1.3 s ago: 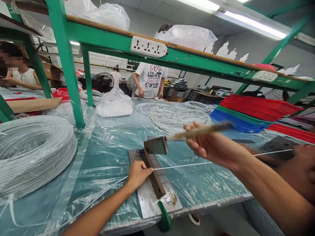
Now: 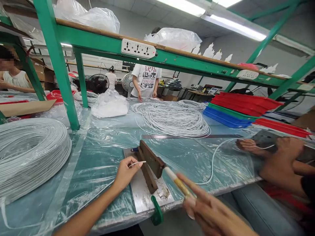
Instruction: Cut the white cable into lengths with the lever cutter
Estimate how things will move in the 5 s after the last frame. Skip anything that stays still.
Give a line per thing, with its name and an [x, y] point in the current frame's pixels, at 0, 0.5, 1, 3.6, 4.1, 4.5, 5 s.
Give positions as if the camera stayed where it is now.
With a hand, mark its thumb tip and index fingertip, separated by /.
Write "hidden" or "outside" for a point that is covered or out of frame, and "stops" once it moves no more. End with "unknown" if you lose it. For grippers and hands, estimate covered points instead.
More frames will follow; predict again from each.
cutter lever with blade and brass-colored handle: [173, 177] [149, 112] hidden [140, 119] stops
white cable strand: [134, 165] [139, 180] [123, 160] [132, 176] [122, 182] [144, 172] [140, 172]
left hand: [142, 162]/[137, 168] [143, 175]/[140, 189] [126, 156]/[126, 170] unknown
right hand: [183, 192]/[173, 177] [158, 93]/[146, 102] unknown

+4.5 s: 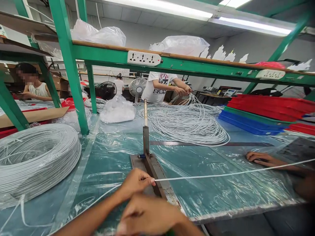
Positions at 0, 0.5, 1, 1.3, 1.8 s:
cutter lever with blade and brass-colored handle: [146, 125] [146, 124] [166, 127] [182, 177] [182, 190]
left hand: [154, 178]/[154, 188] [148, 178]/[151, 183] [154, 175]/[147, 179] stops
right hand: [119, 217]/outside [148, 105]/[144, 113] [169, 112]/[166, 121] [189, 180]/[183, 180] [185, 216]/[180, 211]

